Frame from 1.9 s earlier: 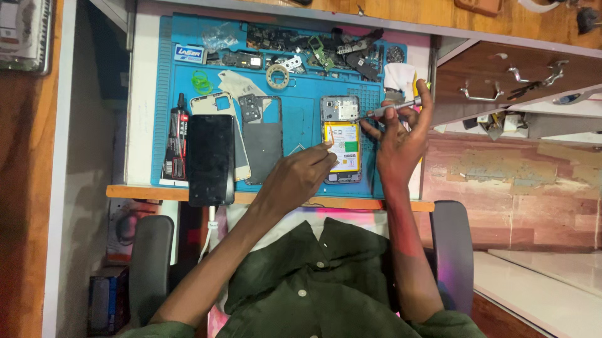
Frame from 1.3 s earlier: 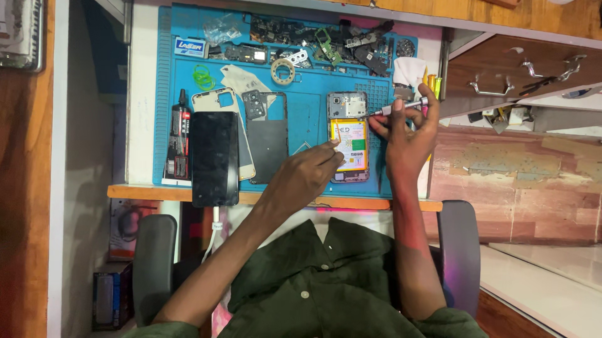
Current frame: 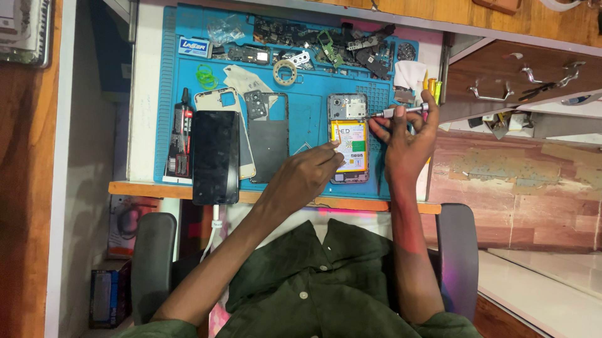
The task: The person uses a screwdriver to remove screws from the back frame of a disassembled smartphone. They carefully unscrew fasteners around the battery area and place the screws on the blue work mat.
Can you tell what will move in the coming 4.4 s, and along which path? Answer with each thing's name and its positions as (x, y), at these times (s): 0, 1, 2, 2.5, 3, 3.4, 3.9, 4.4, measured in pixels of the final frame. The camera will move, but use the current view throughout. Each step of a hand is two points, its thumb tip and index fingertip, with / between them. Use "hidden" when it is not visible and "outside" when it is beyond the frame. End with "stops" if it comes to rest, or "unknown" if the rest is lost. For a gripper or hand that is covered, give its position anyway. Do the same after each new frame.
silver precision screwdriver: (399, 111) (363, 134) (388, 145) (386, 141) (385, 141) (385, 141) (399, 136) (401, 117)
left hand: (337, 166)/(338, 159) (328, 147)/(332, 137) (326, 150)/(328, 138) (329, 154)/(333, 140) (330, 156)/(333, 142) (330, 156)/(331, 141) (329, 155)/(332, 141) (338, 165)/(340, 155)
right hand: (400, 108)/(425, 90) (371, 134)/(374, 115) (386, 149)/(433, 127) (387, 143)/(430, 116) (385, 143)/(429, 114) (386, 143)/(428, 115) (410, 141)/(432, 112) (398, 117)/(429, 102)

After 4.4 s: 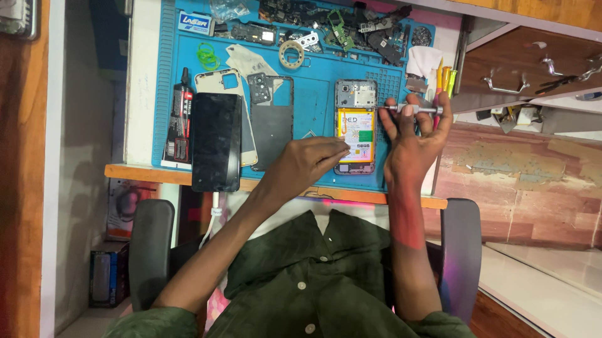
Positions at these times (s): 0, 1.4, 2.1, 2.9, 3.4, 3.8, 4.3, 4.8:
silver precision screwdriver: (410, 109) (407, 104) (389, 102) (387, 99) (387, 100) (394, 136) (395, 132) (395, 97)
right hand: (407, 108)/(441, 93) (395, 104)/(448, 83) (394, 119)/(399, 76) (399, 111)/(400, 73) (393, 109)/(404, 72) (386, 138)/(427, 107) (389, 133)/(433, 105) (384, 91)/(420, 71)

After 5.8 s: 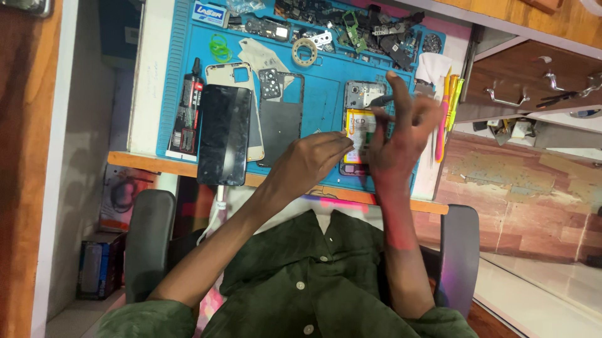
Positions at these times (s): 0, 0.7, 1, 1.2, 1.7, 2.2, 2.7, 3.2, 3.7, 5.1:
silver precision screwdriver: (381, 101) (382, 102) (384, 102) (387, 102) (402, 120) (394, 131) (398, 99) (386, 89) (383, 90) (364, 96)
right hand: (386, 117)/(394, 80) (393, 118)/(397, 73) (390, 111)/(396, 70) (389, 110)/(406, 76) (392, 117)/(445, 94) (388, 129)/(429, 104) (389, 99)/(433, 70) (372, 85)/(408, 60) (370, 85)/(407, 60) (375, 114)/(366, 75)

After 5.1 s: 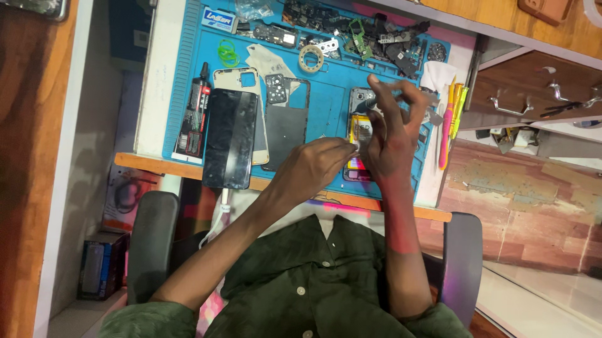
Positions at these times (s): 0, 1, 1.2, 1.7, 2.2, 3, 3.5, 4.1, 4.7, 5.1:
silver precision screwdriver: (371, 102) (369, 105) (368, 105) (401, 137) (395, 136) (409, 84) (406, 87) (407, 87) (404, 86) (399, 87)
right hand: (380, 120)/(373, 82) (369, 115)/(378, 77) (370, 113)/(376, 80) (392, 135)/(447, 119) (387, 133)/(437, 114) (395, 93)/(449, 59) (393, 94)/(448, 59) (392, 92)/(446, 59) (390, 91)/(440, 61) (392, 94)/(434, 59)

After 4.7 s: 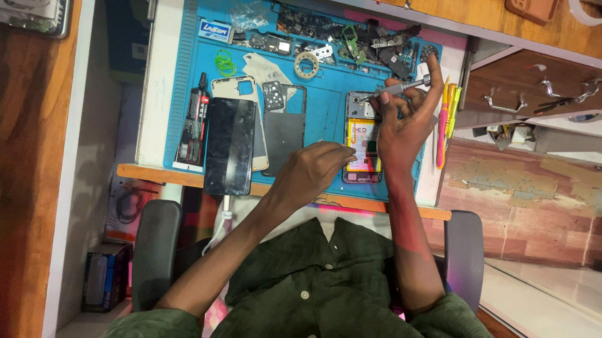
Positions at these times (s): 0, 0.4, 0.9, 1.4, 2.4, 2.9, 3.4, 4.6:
silver precision screwdriver: (397, 88) (392, 89) (374, 92) (376, 90) (405, 96) (390, 141) (394, 142) (396, 146)
right hand: (383, 93)/(431, 63) (386, 96)/(424, 61) (384, 117)/(380, 64) (390, 110)/(386, 60) (396, 95)/(442, 66) (385, 141)/(428, 115) (388, 144)/(432, 119) (390, 148)/(434, 129)

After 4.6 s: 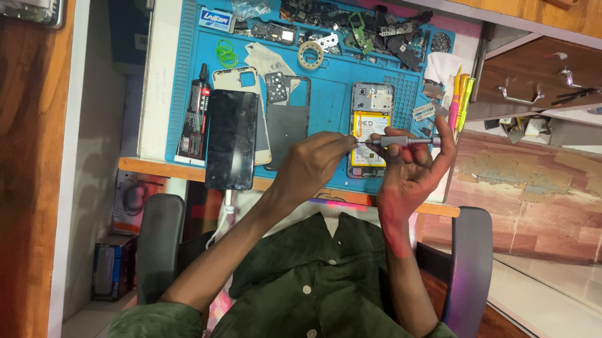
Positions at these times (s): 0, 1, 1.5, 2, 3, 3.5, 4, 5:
silver precision screwdriver: (399, 141) (401, 141) (420, 107) (398, 76) (375, 75) (378, 72) (374, 72) (399, 135)
left hand: (345, 153)/(352, 141) (348, 152)/(355, 140) (340, 149)/(348, 135) (346, 150)/(351, 139) (342, 142)/(343, 133) (340, 143)/(344, 135) (343, 164)/(355, 155) (337, 141)/(341, 132)
right hand: (393, 143)/(439, 124) (396, 143)/(442, 124) (413, 113)/(460, 90) (392, 73)/(431, 51) (380, 83)/(386, 44) (378, 82)/(387, 42) (377, 83)/(381, 44) (393, 140)/(442, 115)

